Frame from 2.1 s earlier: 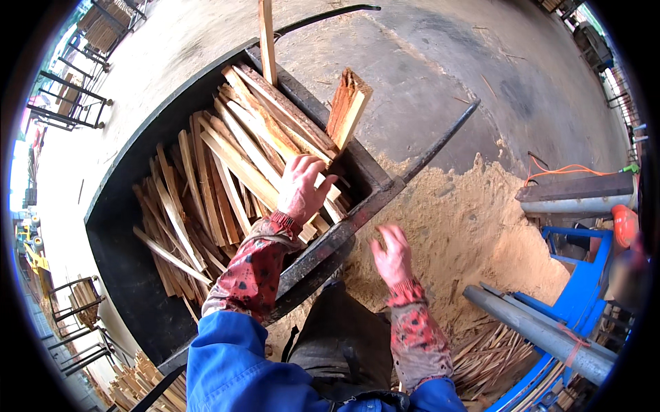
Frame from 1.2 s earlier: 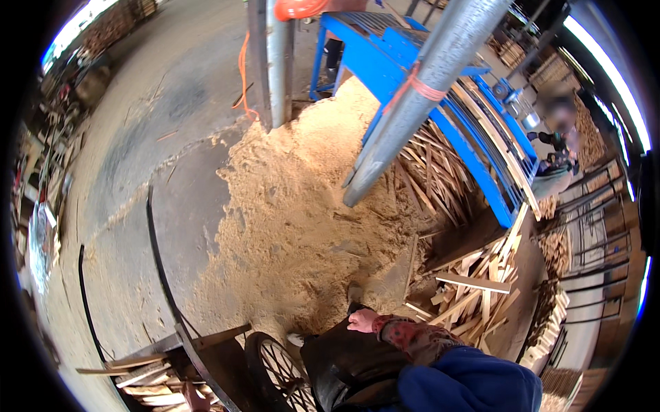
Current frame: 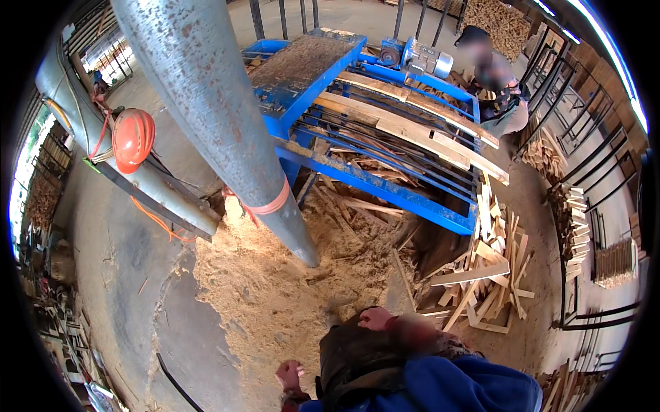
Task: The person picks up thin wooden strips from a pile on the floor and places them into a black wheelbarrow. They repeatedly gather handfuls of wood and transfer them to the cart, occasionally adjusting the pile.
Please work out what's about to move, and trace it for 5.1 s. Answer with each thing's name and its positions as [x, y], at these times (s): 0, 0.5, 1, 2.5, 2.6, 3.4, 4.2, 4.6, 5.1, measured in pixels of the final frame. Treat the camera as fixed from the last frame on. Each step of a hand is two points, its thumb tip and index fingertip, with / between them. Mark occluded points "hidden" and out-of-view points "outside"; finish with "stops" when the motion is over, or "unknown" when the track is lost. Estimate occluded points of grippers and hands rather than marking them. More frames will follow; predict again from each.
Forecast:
left hand: [293, 361]/[297, 363] [333, 261]/[332, 261] [373, 245]/[371, 246] [343, 250]/[344, 252] [343, 251]/[344, 252] [365, 240]/[366, 245] [370, 263]/[371, 266] [348, 290]/[350, 292] [336, 319]/[339, 321]
right hand: [358, 325]/[362, 320] [377, 281]/[380, 278] [414, 228]/[411, 223] [414, 146]/[414, 145] [417, 150]/[416, 149] [403, 211]/[396, 187] [402, 210]/[398, 189] [403, 205]/[405, 189] [403, 198]/[406, 177]

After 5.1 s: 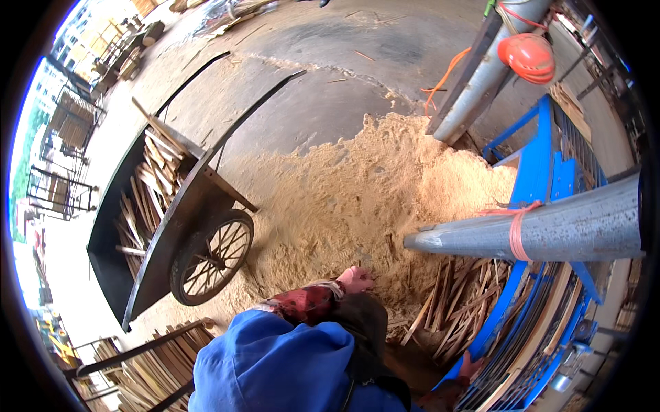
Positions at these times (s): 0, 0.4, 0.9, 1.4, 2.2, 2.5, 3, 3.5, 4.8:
black wheelbarrow: [165, 221] [165, 221] [165, 221] [165, 221] [158, 189] [165, 155] [167, 126] [163, 116] [219, 94]
left hand: [372, 283]/[367, 285] [347, 291]/[343, 294] [324, 300]/[322, 302] [276, 265]/[277, 267] [245, 135]/[237, 129] [251, 140]/[245, 143] [250, 140]/[246, 142] [239, 136]/[236, 137] [220, 134]/[216, 123]
right hand: [467, 351]/[483, 354] [469, 351]/[483, 352] [468, 350]/[484, 354] [453, 364]/[468, 365] [339, 282]/[344, 285] [326, 232]/[328, 237] [270, 248]/[274, 252] [271, 215]/[274, 220] [239, 254]/[241, 256]

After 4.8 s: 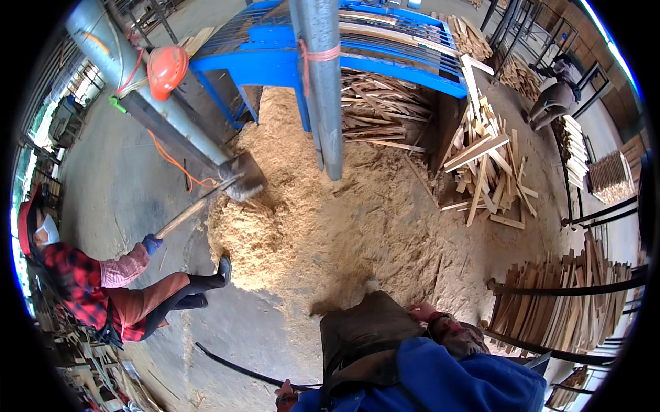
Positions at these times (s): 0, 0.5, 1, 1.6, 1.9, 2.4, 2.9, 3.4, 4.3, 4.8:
black wheelbarrow: [253, 375] [265, 297] [265, 297] [265, 297] [265, 297] [265, 297] [265, 297] [265, 297] hidden hidden
small handful of thin wooden strips: hidden hidden hidden hidden hidden hidden [385, 118] [385, 118] [376, 143] [366, 124]
left hand: [290, 380]/[279, 389] [312, 351]/[299, 348] [299, 256]/[295, 259] [351, 240]/[350, 246] [363, 221]/[362, 226] [360, 166]/[357, 172] [391, 168]/[389, 173] [370, 160]/[369, 163] [376, 163]/[372, 167] [376, 151]/[374, 155]
right hand: [408, 313]/[408, 312] [429, 292]/[430, 293] [427, 296]/[427, 300] [459, 226]/[459, 230] [462, 203]/[462, 206] [436, 155]/[435, 156] [423, 142]/[421, 142] [405, 136]/[405, 137] [396, 153]/[395, 148] [387, 131]/[385, 128]

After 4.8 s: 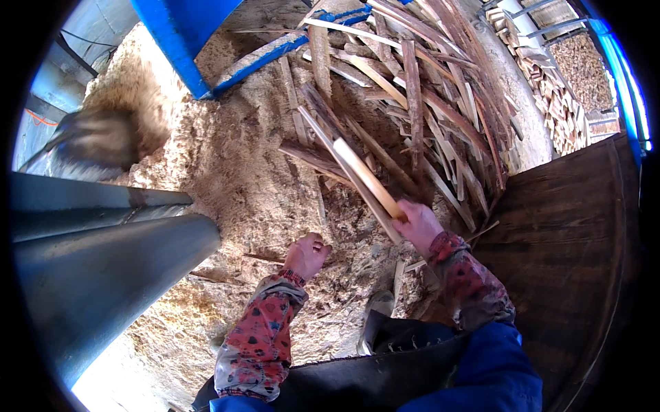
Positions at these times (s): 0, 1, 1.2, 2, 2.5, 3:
small handful of thin wooden strips: [356, 177] [389, 136] stops
large bundle of wooden strips: [438, 91] [439, 105] [426, 103] [389, 100] [367, 112] [365, 114]
left hand: [329, 247]/[321, 244] [391, 171]/[376, 164] [413, 150]/[396, 145] [426, 122]/[402, 116] [400, 140]/[375, 139] [392, 140]/[365, 139]
right hand: [392, 221]/[396, 207] [490, 78]/[493, 87] [482, 91]/[488, 92] [429, 157]/[449, 134] [487, 124]/[497, 116] [461, 147]/[470, 139]

